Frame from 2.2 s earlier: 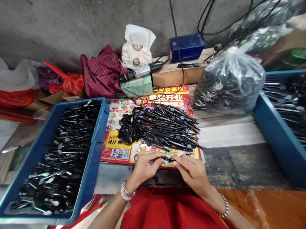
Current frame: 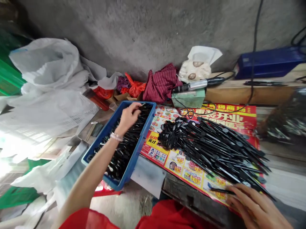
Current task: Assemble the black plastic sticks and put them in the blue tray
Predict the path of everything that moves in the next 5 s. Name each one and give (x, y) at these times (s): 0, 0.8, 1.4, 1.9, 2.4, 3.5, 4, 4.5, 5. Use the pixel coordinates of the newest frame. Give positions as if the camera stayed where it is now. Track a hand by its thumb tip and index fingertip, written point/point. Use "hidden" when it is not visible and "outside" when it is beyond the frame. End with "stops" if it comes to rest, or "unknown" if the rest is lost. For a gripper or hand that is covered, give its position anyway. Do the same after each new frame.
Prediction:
black plastic stick: hidden (233, 199) hidden hidden (227, 193) (228, 185) (256, 196) (241, 190) (238, 192)
small black plastic clip: hidden hidden hidden (170, 139) (198, 177) (215, 185) (206, 174) (214, 175) (212, 170)
left hand: (140, 112)/(142, 108) (176, 145)/(180, 144) (171, 142)/(174, 142) (168, 135)/(172, 136) (194, 170)/(201, 174) (222, 190)/(218, 186) (214, 179)/(214, 178) (219, 179)/(221, 175) (212, 170)/(213, 169)

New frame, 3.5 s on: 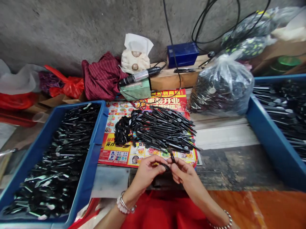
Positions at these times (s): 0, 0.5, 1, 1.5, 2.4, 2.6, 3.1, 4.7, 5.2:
black plastic stick: (173, 160) (188, 159) (180, 160) (180, 161) (171, 162) (171, 161) (168, 161) (66, 142) (75, 119)
small black plastic clip: (164, 165) (157, 159) (163, 156) (162, 152) (163, 160) (163, 160) (162, 160) hidden hidden
left hand: (168, 167)/(166, 165) (163, 161)/(164, 159) (166, 158)/(168, 154) (161, 153)/(163, 151) (164, 161)/(169, 159) (164, 161)/(169, 159) (163, 162)/(167, 160) (67, 144)/(69, 138) (74, 122)/(76, 117)
right hand: (172, 163)/(168, 162) (180, 160)/(180, 158) (176, 159)/(172, 156) (175, 160)/(170, 159) (172, 158)/(176, 169) (172, 159)/(171, 169) (175, 165)/(169, 160) unknown

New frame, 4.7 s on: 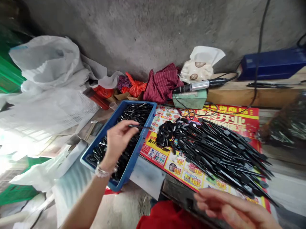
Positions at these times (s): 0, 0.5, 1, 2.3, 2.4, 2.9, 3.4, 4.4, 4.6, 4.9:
black plastic stick: (138, 127) (136, 110) hidden hidden hidden hidden hidden hidden hidden hidden
black plastic stick: hidden hidden hidden hidden hidden hidden hidden (236, 190) (237, 192) (228, 180)
left hand: (139, 128)/(139, 124) (135, 112)/(136, 109) (185, 149)/(189, 148) (204, 160)/(207, 152) (204, 161)/(207, 153) (204, 165)/(208, 157) (167, 145)/(170, 140) (183, 149)/(189, 150) (184, 143)/(190, 140) (186, 142)/(186, 137)

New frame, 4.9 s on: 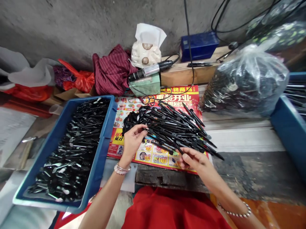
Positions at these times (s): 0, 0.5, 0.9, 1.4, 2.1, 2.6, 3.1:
black plastic stick: (182, 153) (159, 140) (161, 142) (173, 150) (170, 151) (170, 149) (170, 147)
small black plastic clip: (144, 130) (145, 138) (147, 138) (162, 146) (164, 149) (164, 146) (164, 144)
left hand: (147, 132)/(147, 127) (149, 140)/(147, 136) (148, 141)/(150, 134) (159, 144)/(162, 143) (162, 150)/(166, 148) (161, 145)/(166, 144) (162, 144)/(166, 142)
right hand: (182, 155)/(178, 152) (151, 142)/(153, 144) (159, 142)/(159, 144) (171, 150)/(167, 151) (170, 149)/(178, 160) (169, 144)/(178, 154) (171, 145)/(170, 151)

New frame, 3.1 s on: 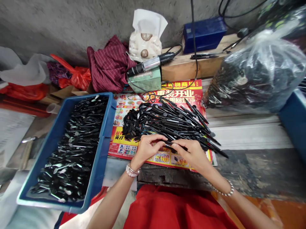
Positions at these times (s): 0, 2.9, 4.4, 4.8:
black plastic stick: hidden (211, 142) (182, 152) (175, 148)
small black plastic clip: hidden hidden (138, 138) (165, 154)
right hand: (173, 144)/(172, 150) (211, 142)/(209, 142) (182, 155)/(175, 152) (171, 154)/(169, 152)

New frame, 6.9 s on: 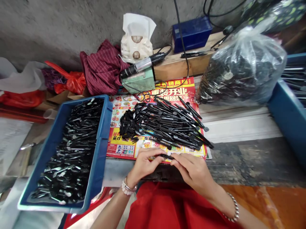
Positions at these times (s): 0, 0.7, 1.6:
right hand: (176, 162)/(171, 157) (175, 161)/(170, 158) (172, 156)/(176, 168)

